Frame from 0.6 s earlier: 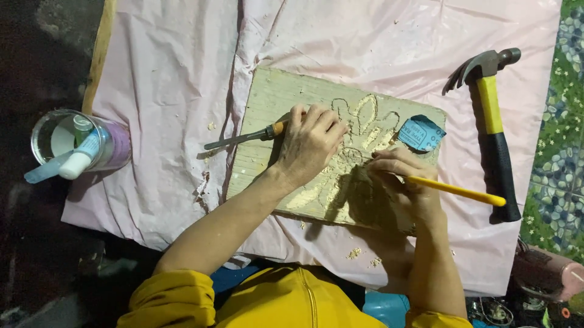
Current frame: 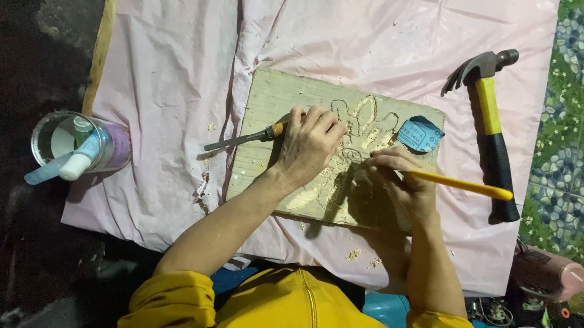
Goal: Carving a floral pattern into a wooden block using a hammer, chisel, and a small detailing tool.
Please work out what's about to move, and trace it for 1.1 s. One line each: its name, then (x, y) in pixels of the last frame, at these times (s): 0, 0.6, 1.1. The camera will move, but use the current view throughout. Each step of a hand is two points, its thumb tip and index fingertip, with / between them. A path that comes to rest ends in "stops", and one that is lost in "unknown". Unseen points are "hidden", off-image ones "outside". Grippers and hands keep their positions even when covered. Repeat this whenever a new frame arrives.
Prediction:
yellow-handled detailing tool: (438, 179) (436, 166) (446, 164)
right hand: (369, 166)/(368, 163) (376, 161)/(370, 159) (379, 157)/(377, 155)

